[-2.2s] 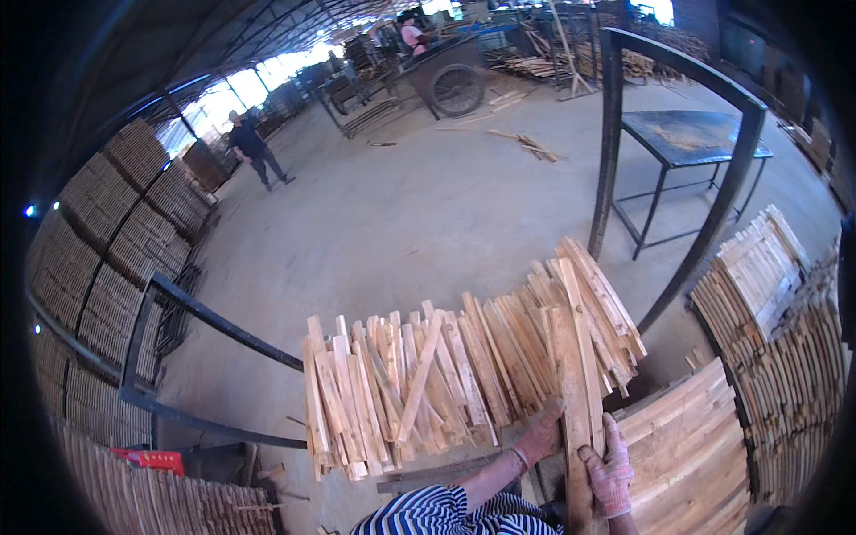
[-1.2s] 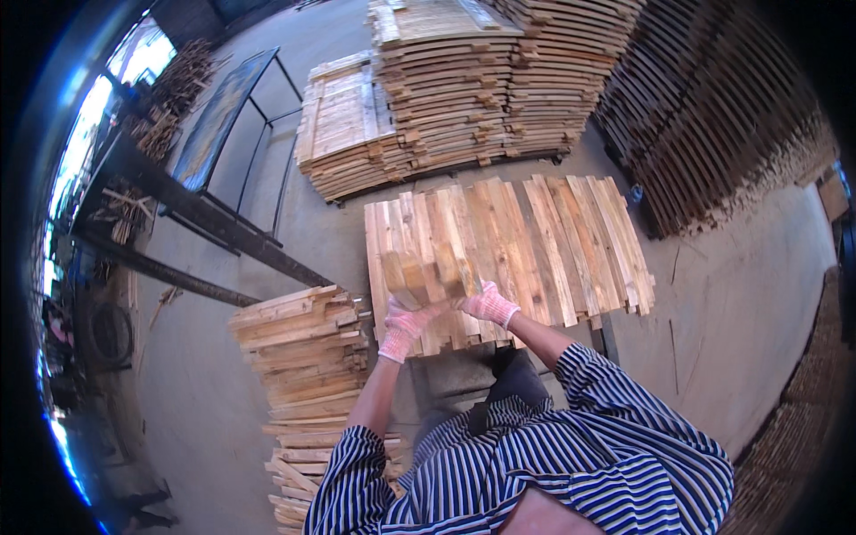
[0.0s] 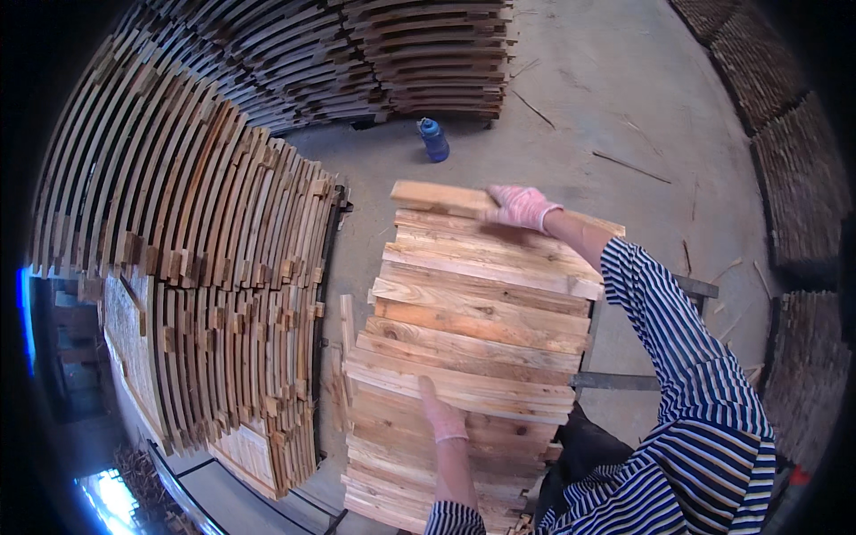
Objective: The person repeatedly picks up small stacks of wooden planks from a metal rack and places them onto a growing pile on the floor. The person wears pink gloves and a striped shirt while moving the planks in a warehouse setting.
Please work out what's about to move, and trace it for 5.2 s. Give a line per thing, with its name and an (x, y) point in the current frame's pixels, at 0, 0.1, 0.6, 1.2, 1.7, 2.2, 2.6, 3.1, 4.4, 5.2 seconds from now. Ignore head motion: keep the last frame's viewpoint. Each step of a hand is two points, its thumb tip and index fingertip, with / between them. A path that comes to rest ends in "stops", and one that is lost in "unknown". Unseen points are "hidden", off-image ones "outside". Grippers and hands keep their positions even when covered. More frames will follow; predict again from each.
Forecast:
pair of narrow wooden strips: hidden hidden hidden (543, 391) (650, 314) (644, 310) (587, 338) (603, 380) (577, 431) (545, 345)
narrow wooden strip: hidden hidden hidden (472, 385) (445, 418) (445, 418) (445, 418) (445, 418) (445, 418) (493, 491)
left hand: (420, 377)/(436, 365) (424, 376)/(438, 364) (421, 375)/(435, 363) (513, 389)/(489, 377) (544, 226)/(522, 202) (519, 210)/(506, 205) (514, 218)/(501, 195) (435, 429)/(412, 408) outside (493, 513)/(472, 503)
right hand: (485, 219)/(490, 200) (484, 204)/(491, 193) (476, 220)/(476, 202) (537, 425)/(526, 395) (629, 318)/(620, 312) (620, 330)/(616, 319) (575, 368)/(574, 359) (585, 404)/(581, 388) (561, 435)/(563, 417) (560, 308)/(537, 312)

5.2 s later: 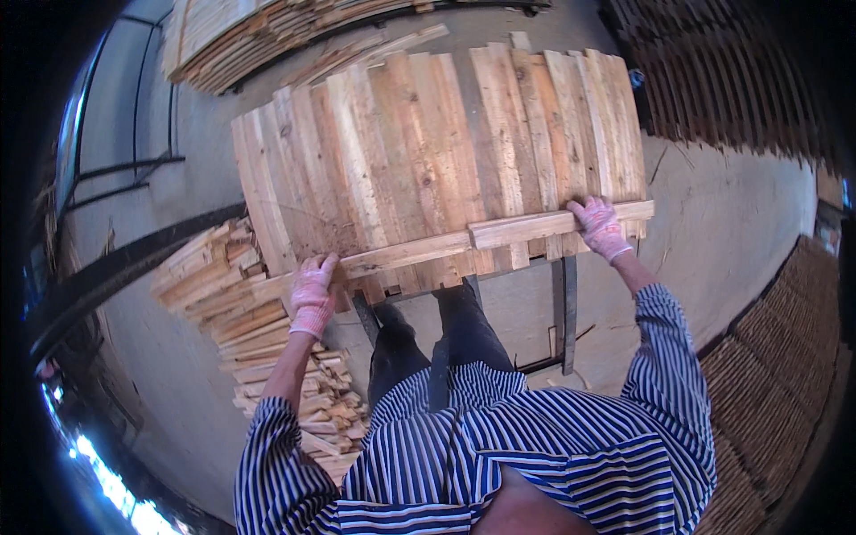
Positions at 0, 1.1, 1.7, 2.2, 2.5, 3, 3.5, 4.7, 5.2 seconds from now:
pair of narrow wooden strips: (562, 223) (545, 235) (545, 235) (545, 235) (545, 235) (570, 227) (564, 240) stops
narrow wooden strip: (368, 263) (363, 245) (363, 245) (363, 245) hidden hidden hidden hidden hidden
pale flat wooden plank: hidden hidden (286, 373) (341, 294) (371, 264) (411, 232) (421, 238) (360, 246) (360, 246)
left hand: (335, 284)/(334, 253) (317, 314)/(330, 315) (339, 381)/(348, 374) (342, 323)/(312, 294) (339, 272)/(343, 249) (343, 278)/(336, 246) (347, 271)/(344, 239) (303, 319)/(304, 334) (280, 334)/(292, 339)
right hand: (584, 225)/(573, 206) (444, 339)/(432, 309) (309, 374)/(305, 354) (412, 306)/(382, 277) (439, 266)/(412, 237) (563, 241)/(571, 208) (559, 238)/(550, 226) (474, 335)/(466, 301) (374, 350)/(362, 326)

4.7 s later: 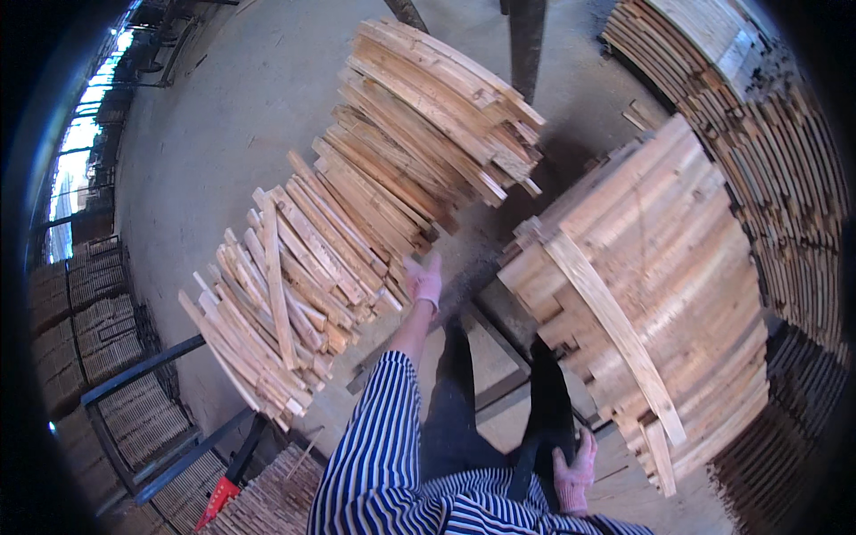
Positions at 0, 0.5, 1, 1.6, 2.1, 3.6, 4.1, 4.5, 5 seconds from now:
small bunch of wooden slats: hidden (347, 197) (358, 251) (346, 284) (335, 319) (758, 210) (728, 228) (713, 243) (701, 212)
small bunch of wooden slats: hidden hidden hidden hidden (374, 184) (769, 256) (763, 360) (745, 387) (736, 360)
left hand: (438, 250)/(409, 254) (383, 220)/(378, 232) (381, 281)/(395, 280) (338, 290)/(357, 276) (330, 325)/(360, 310) (740, 285)/(746, 242) (727, 261)/(734, 215) (708, 269)/(723, 246) (713, 228)/(724, 214)
right hand: (557, 454)/(586, 430) (469, 367)/(488, 338) (390, 295)/(400, 290) (399, 277)/(417, 242) (428, 229)/(435, 191) (731, 294)/(749, 271) (756, 388)/(770, 369) (747, 387)/(750, 378) (742, 386)/(751, 371)

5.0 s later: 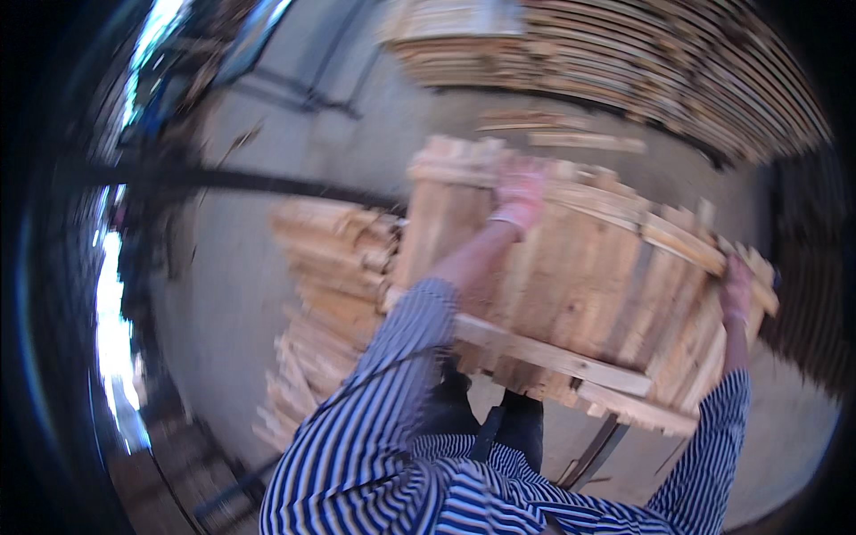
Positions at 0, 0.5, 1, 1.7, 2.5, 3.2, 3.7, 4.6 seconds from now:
small bunch of wooden slats: (522, 185) (501, 178) stops
thick bundle of wooden planks: hidden hidden (308, 382) (336, 367) (344, 349) (350, 336) (344, 345) (344, 334)
left hand: (542, 187)/(549, 163) (411, 360)/(393, 356) (344, 408)/(324, 412) (352, 387)/(353, 382) (338, 348)/(337, 365) (344, 358)/(344, 367) (374, 373)/(382, 374) (373, 353)/(385, 348)
right hand: (736, 280)/(736, 257) (560, 310)/(573, 270) (386, 391)/(383, 370) (341, 376)/(347, 362) (358, 360)/(372, 331) (361, 348)/(365, 339) (347, 359)/(349, 331) (358, 337)/(361, 325)

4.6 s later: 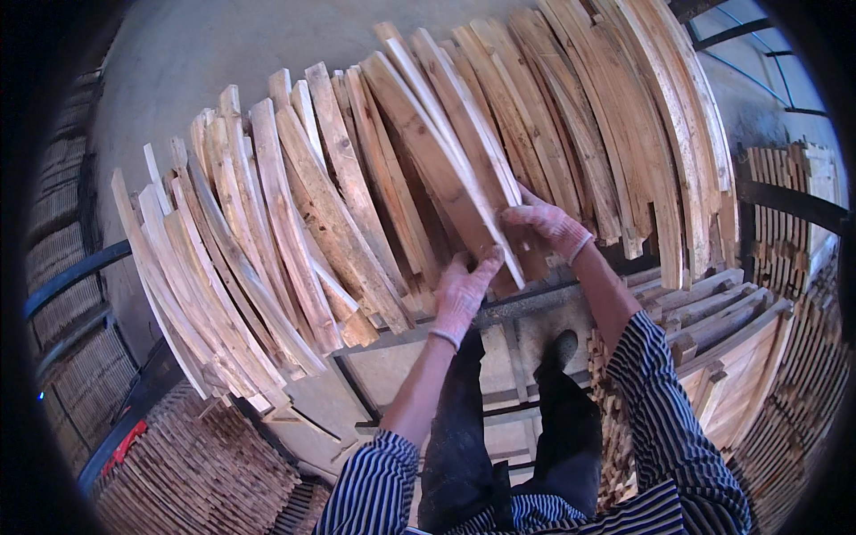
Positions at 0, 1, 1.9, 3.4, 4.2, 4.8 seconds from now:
thick bundle of wooden planks: (455, 167) (476, 256) (724, 534) hidden outside (672, 502)
left hand: (479, 255)/(476, 249) (440, 317)/(455, 302) (581, 421)/(592, 372) (753, 438)/(771, 423) (693, 497)/(689, 472) (646, 525)/(649, 502)
right hand: (498, 217)/(491, 188) (486, 299)/(488, 252) (657, 454)/(679, 373) (736, 484)/(763, 449) (689, 531)/(688, 508) (655, 506)/(661, 508)

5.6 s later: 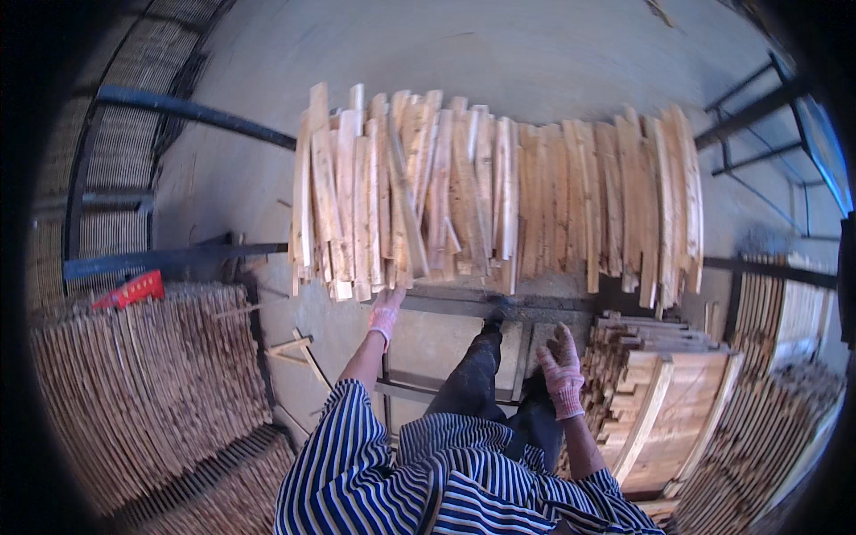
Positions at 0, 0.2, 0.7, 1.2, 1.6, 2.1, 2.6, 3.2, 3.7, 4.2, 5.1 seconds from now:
thick bundle of wooden planks: (435, 194) (435, 194) (435, 191) (467, 179) (477, 219) (489, 291) (574, 241) (794, 430) (743, 442) (667, 485) (666, 485)
left hand: (404, 290)/(397, 291) (395, 265)/(400, 273) (411, 243)/(404, 256) (468, 205)/(464, 209) (474, 247)/(476, 251) (470, 270)/(493, 278) (557, 299)/(565, 277) (719, 447)/(746, 416) (710, 442)/(731, 425) (677, 468)/(681, 441) (499, 333)/(482, 325)
right hand: (540, 353)/(562, 327) (505, 325)/(524, 295) (443, 223)/(470, 203) (491, 197)/(502, 191) (499, 249)/(497, 241) (509, 307)/(505, 291) (576, 321)/(605, 271) (724, 476)/(769, 467) (700, 444)/(726, 450) (679, 486)/(665, 491) (669, 434)/(694, 445)

